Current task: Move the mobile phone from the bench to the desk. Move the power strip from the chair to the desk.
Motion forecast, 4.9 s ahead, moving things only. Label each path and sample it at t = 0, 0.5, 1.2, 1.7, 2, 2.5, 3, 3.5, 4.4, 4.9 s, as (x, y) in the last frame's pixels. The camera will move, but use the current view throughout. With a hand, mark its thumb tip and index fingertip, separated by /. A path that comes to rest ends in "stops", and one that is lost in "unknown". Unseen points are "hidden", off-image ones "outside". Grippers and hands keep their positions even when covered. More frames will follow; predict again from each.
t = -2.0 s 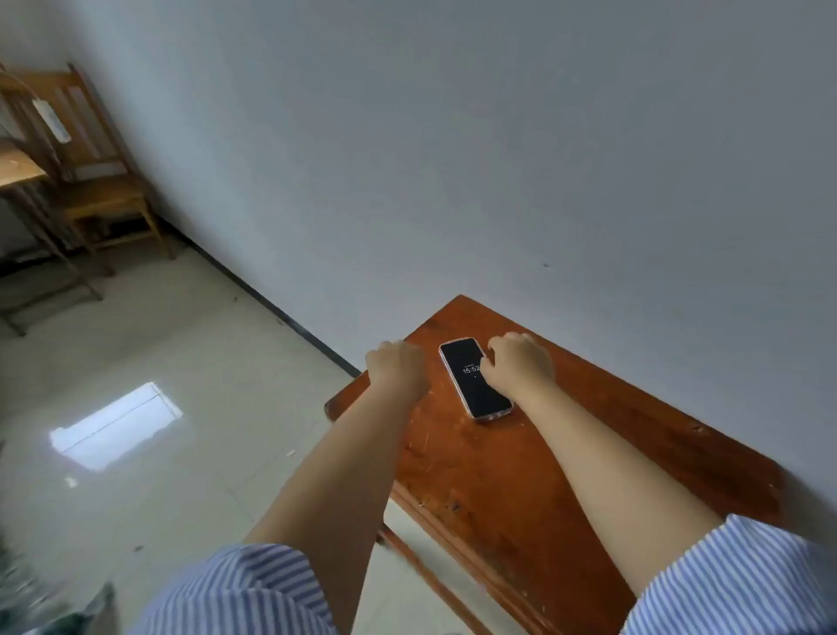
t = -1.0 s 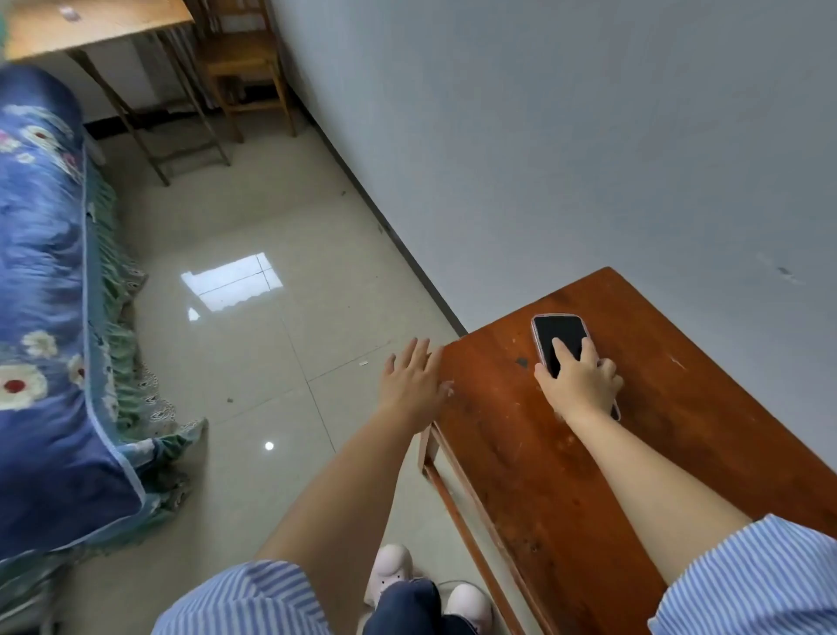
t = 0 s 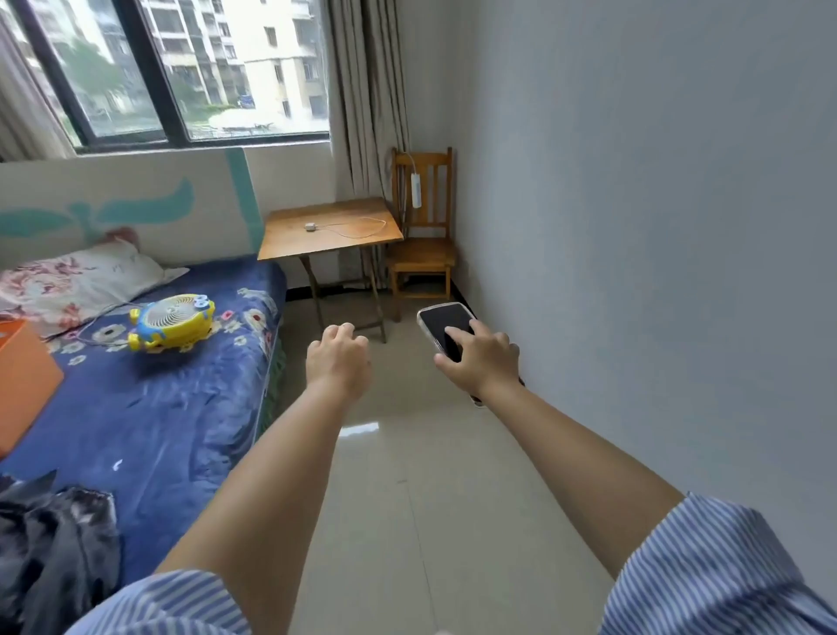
black phone in clear case: (463, 346) (371, 226) (322, 188) (304, 193) (294, 202) (291, 238) stops
left hand: (358, 356)/(356, 349) (293, 235)/(289, 234) (270, 198)/(268, 199) (262, 200)/(260, 203) (259, 206)/(256, 209) (273, 244)/(267, 241) (275, 245)/(269, 241) (324, 187)/(325, 185) (400, 150)/(400, 146) (409, 160)/(409, 165)
right hand: (438, 354)/(445, 329) (354, 227)/(360, 216) (311, 188)/(316, 182) (296, 192)/(300, 193) (285, 202)/(289, 202) (283, 238)/(285, 236) (281, 235)/(283, 232) (337, 178)/(338, 179) (422, 142)/(421, 143) (426, 151)/(425, 151)

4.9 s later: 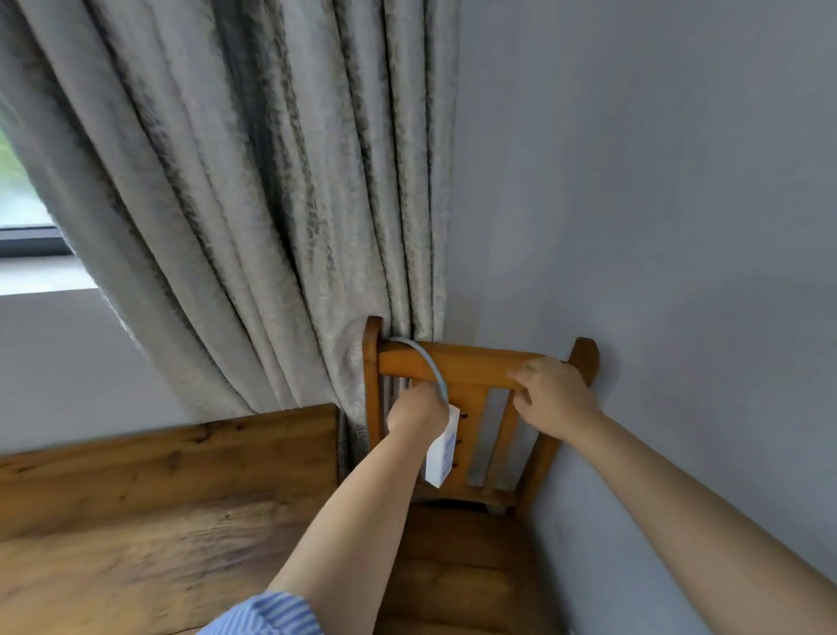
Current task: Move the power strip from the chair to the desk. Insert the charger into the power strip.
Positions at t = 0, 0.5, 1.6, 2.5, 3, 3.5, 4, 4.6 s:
white power strip: (442, 445) (443, 447) (296, 520) (106, 574) (118, 584) (130, 592) (139, 582) (139, 582)
left hand: (435, 397)/(431, 405) (427, 372)/(435, 388) (315, 375)/(315, 390) (183, 530)/(198, 521) (214, 520)/(231, 495) (184, 588)/(177, 554) outside outside
right hand: (515, 390)/(504, 370) (478, 360)/(469, 345) (436, 369)/(421, 348) (269, 518)/(277, 526) (295, 480)/(303, 483) (289, 507)/(279, 496) outside outside

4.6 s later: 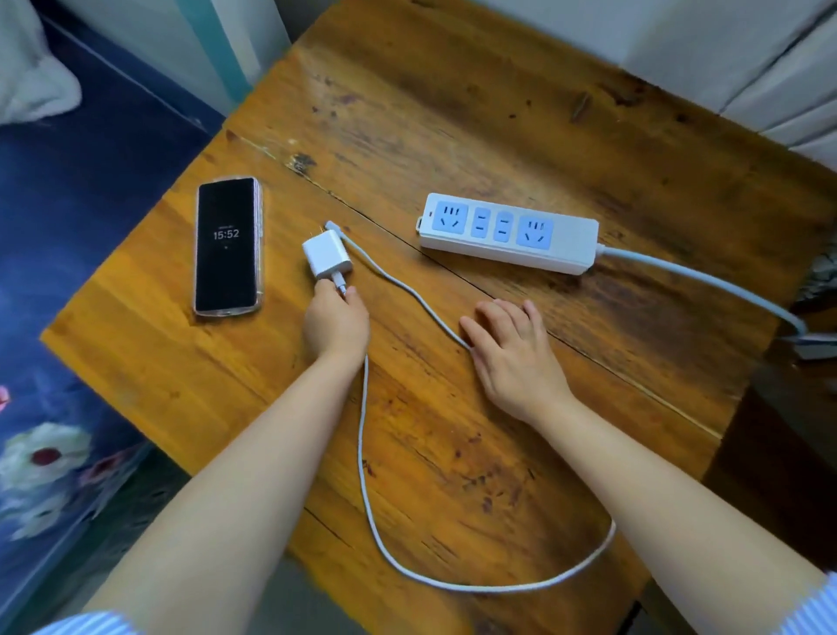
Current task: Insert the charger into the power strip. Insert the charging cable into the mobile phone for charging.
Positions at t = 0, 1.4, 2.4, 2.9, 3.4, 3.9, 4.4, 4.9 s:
white charger plug: (326, 255) (571, 258) (532, 199) (514, 209) (508, 214) stops
white charging cable: (523, 587) (510, 543) (470, 513) (465, 513) (460, 518) (463, 531) (469, 527) (470, 558)
left hand: (344, 282)/(340, 294) (422, 306)/(421, 269) (367, 289)/(366, 255) (362, 282)/(367, 258) (357, 288)/(365, 256) (367, 311)/(368, 280) (358, 348)/(346, 310) (377, 332)/(390, 299)
right hand: (475, 345)/(467, 314) (556, 279)/(560, 239) (513, 218)/(528, 169) (491, 230)/(515, 184) (486, 240)/(504, 187) (489, 239)/(509, 180) (423, 357)/(422, 339) (470, 380)/(484, 376)

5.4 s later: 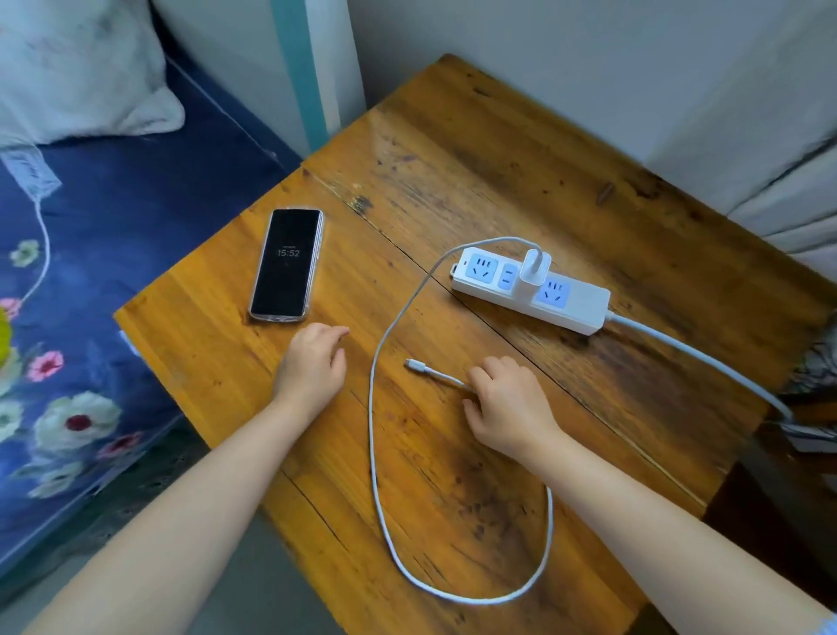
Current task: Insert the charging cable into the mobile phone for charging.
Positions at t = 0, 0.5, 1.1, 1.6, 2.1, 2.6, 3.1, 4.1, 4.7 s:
black phone in clear case: (288, 264) (289, 257) (307, 272) (319, 276) (329, 305) (332, 306) (342, 322) (345, 330) (348, 344)
white charging cable: (458, 600) (420, 578) (398, 569) (399, 569) (396, 571) (391, 571) (386, 566) (395, 576) (404, 624)
left hand: (339, 344)/(342, 323) (315, 296)/(247, 266) (327, 288)/(290, 293) (322, 290)/(313, 293) (331, 335)/(304, 311) (339, 339)/(373, 280) (344, 361)/(380, 288) (351, 369)/(385, 300) (359, 382)/(396, 317)
right hand: (465, 391)/(467, 382) (429, 353)/(429, 352) (430, 365)/(430, 364) (391, 326)/(392, 318) (397, 306)/(389, 306) (398, 308)/(393, 310) (404, 334)/(401, 330) (402, 350)/(401, 346) (407, 381)/(405, 376)

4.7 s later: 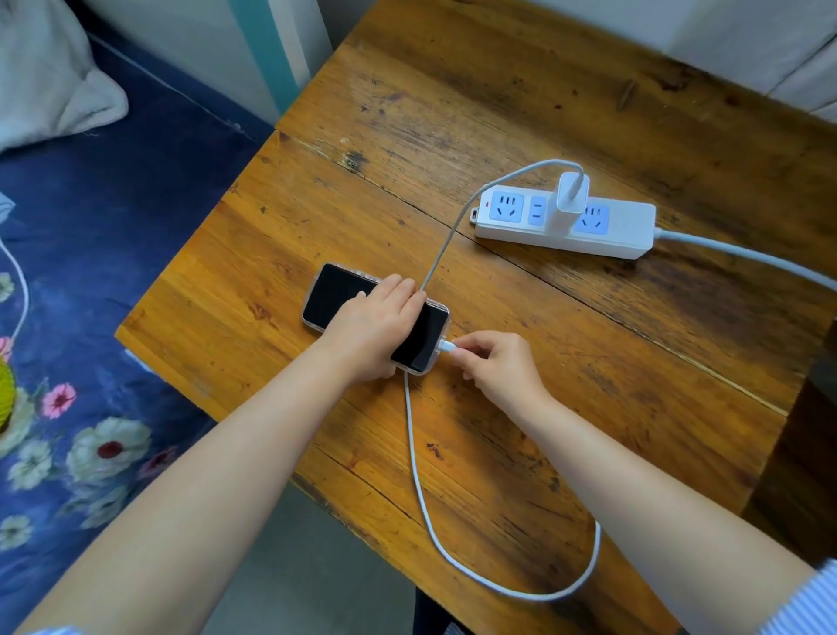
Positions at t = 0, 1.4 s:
black phone in clear case: (377, 318) (333, 264)
white charging cable: (504, 590) (465, 557)
left hand: (397, 356)/(423, 279) (345, 302)/(381, 237)

